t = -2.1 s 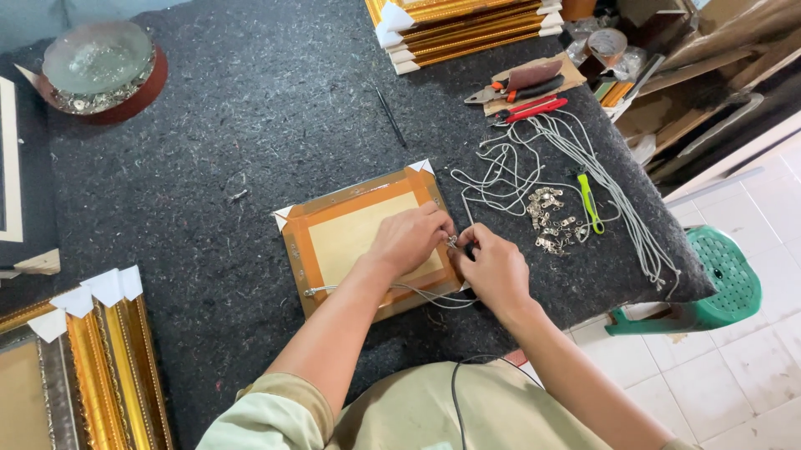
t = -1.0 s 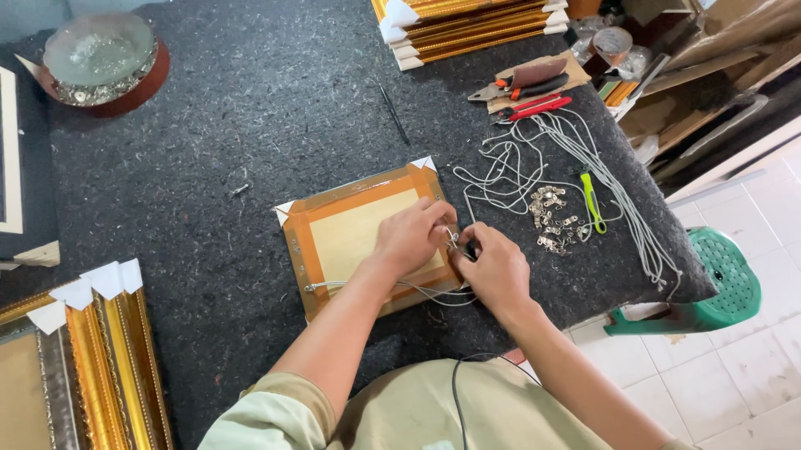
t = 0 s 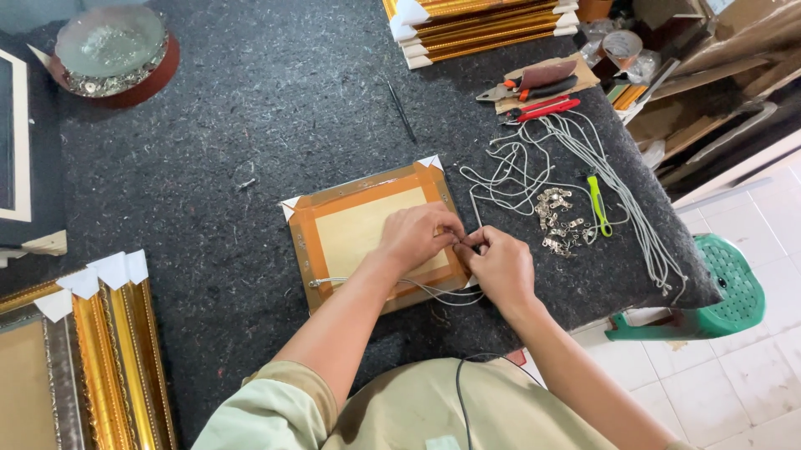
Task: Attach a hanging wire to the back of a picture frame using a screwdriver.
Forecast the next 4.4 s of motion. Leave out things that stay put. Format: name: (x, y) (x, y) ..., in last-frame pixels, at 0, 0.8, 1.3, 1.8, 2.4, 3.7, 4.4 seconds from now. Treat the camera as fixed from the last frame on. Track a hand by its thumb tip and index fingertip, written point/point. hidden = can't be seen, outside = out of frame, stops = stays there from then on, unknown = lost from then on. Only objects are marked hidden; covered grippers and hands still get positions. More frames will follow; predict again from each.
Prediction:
left hand: (456, 238)/(461, 237) (446, 226)/(456, 211) (457, 224)/(461, 218) (456, 243)/(457, 234) (457, 230)/(457, 227) (451, 243)/(454, 235) (454, 243)/(460, 240)
right hand: (461, 249)/(466, 246) (457, 251)/(458, 245) (470, 234)/(470, 224) (475, 237)/(471, 230) (464, 249)/(475, 230) (478, 245)/(473, 231) (474, 252)/(479, 240)

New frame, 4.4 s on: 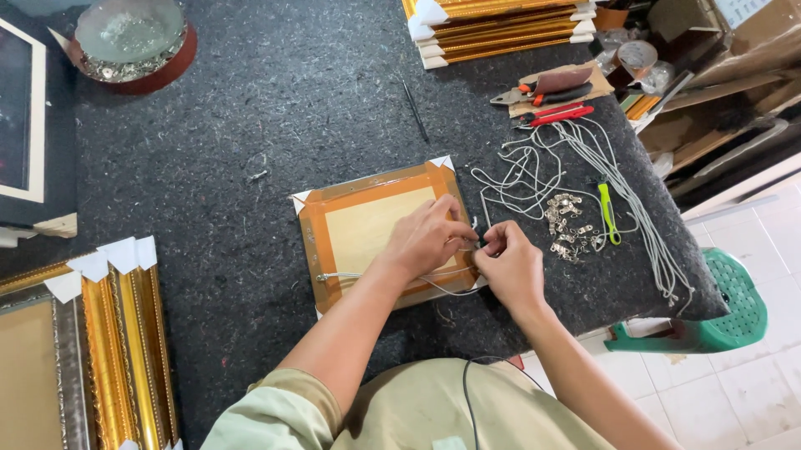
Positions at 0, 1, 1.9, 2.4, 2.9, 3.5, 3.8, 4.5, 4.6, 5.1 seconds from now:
left hand: (464, 244)/(470, 242) (464, 243)/(460, 242) (462, 240)/(458, 235) (462, 240)/(459, 237) (470, 233)/(468, 236) (468, 234)/(454, 233) (462, 223)/(466, 225) (465, 227)/(461, 231) (461, 220)/(457, 224) (457, 205)/(462, 198)
right hand: (484, 254)/(489, 242) (477, 258)/(480, 248) (474, 254)/(484, 252) (474, 248)/(484, 247) (472, 251)/(484, 249) (471, 251)/(482, 237) (493, 247)/(488, 233) (495, 244)/(490, 235) (495, 245)/(490, 236) (467, 239)/(467, 230)

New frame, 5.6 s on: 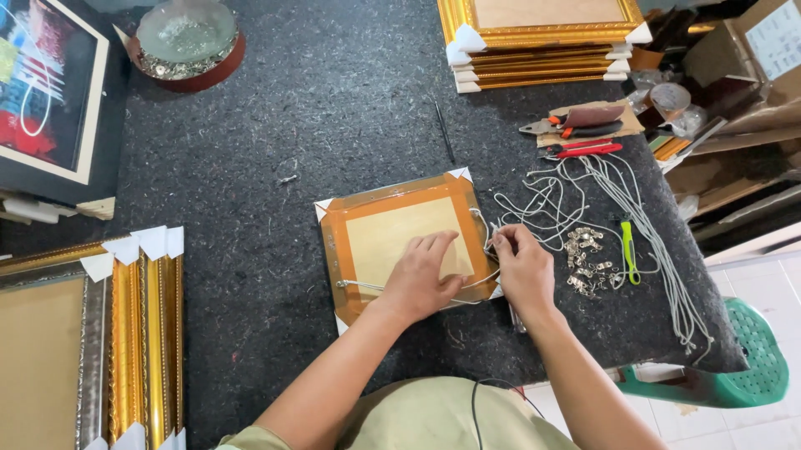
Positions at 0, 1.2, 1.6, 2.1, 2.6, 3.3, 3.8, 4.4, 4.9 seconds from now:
small dark silver picture frame: (405, 246) (382, 229) (381, 230) (383, 233) (381, 234) stops
grey hanging cord: (463, 288) (449, 274) (450, 275) (446, 266) (449, 277) (441, 282) (439, 250) (425, 268) (415, 265)
left hand: (461, 280)/(456, 234) (442, 283)/(436, 278) (446, 293)/(446, 279) (448, 269)/(439, 261) (443, 299)/(438, 284) (440, 298)/(436, 283) (434, 297)/(429, 257) (432, 298)/(416, 279) (431, 267)/(427, 263)
right hand: (501, 241)/(495, 239) (476, 267)/(473, 265) (475, 257)/(470, 249) (483, 274)/(492, 281) (475, 238)/(476, 244) (462, 206)/(472, 227) (469, 209)/(473, 226) (437, 259)/(443, 255) (441, 265)/(436, 256)

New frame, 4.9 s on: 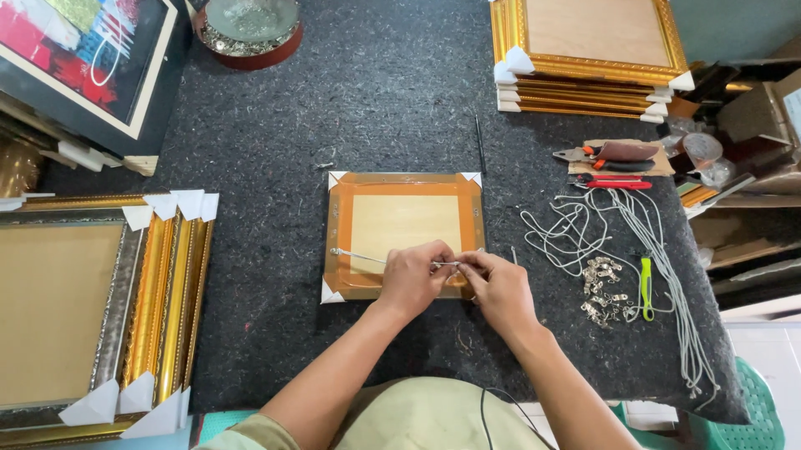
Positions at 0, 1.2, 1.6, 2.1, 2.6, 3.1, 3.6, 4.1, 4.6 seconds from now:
grey hanging cord: (438, 264) (448, 256) (456, 275) (441, 269) (441, 266) (443, 264) (395, 267) stops
left hand: (454, 268)/(450, 264) (471, 260)/(463, 242) (468, 285)/(452, 286) (455, 288)/(456, 275) (456, 278)/(459, 267) (457, 272)/(460, 263) (469, 266)/(464, 257) (470, 258)/(466, 247) (473, 279)/(473, 265)
right hand: (463, 268)/(460, 259) (486, 255)/(488, 250) (516, 243)/(518, 246) (471, 262)/(480, 248) (478, 270)/(468, 247) (471, 274)/(465, 262) (483, 269)/(470, 259) (494, 282)/(490, 244) (496, 255)/(502, 246)

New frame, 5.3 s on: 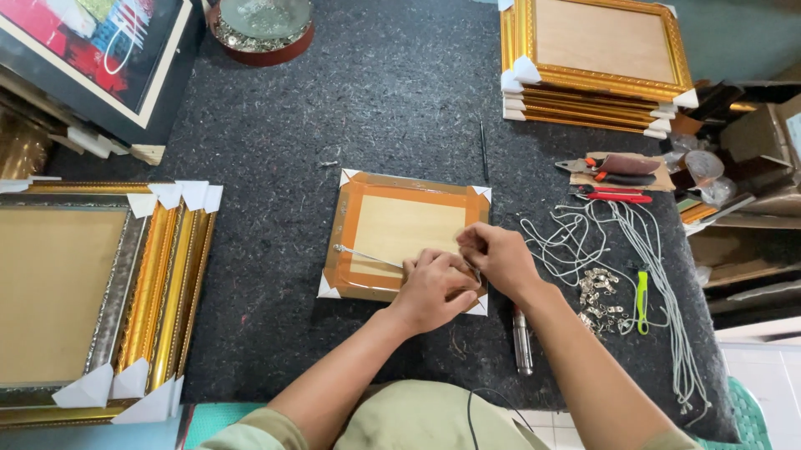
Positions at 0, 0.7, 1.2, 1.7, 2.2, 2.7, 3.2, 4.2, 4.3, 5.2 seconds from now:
small dark silver picture frame: (408, 238) (407, 245) (381, 236) (280, 287) (173, 336) (75, 302) (40, 286) (11, 296) stops
grey hanging cord: (397, 265) (411, 283) hidden hidden hidden hidden hidden hidden hidden hidden
left hand: (475, 296)/(473, 289) (336, 241)/(335, 239) (196, 266)/(251, 243) (99, 405)/(116, 362) outside outside outside (333, 293)/(296, 238) (341, 300)/(310, 244) (344, 293)/(322, 249)
right hand: (465, 255)/(461, 242) (496, 272)/(496, 260) (503, 223)/(466, 222) (345, 233)/(322, 212) (148, 267)/(142, 255) outside/(7, 208) outside (400, 299)/(388, 265) (406, 301)/(397, 265) (488, 237)/(487, 205)

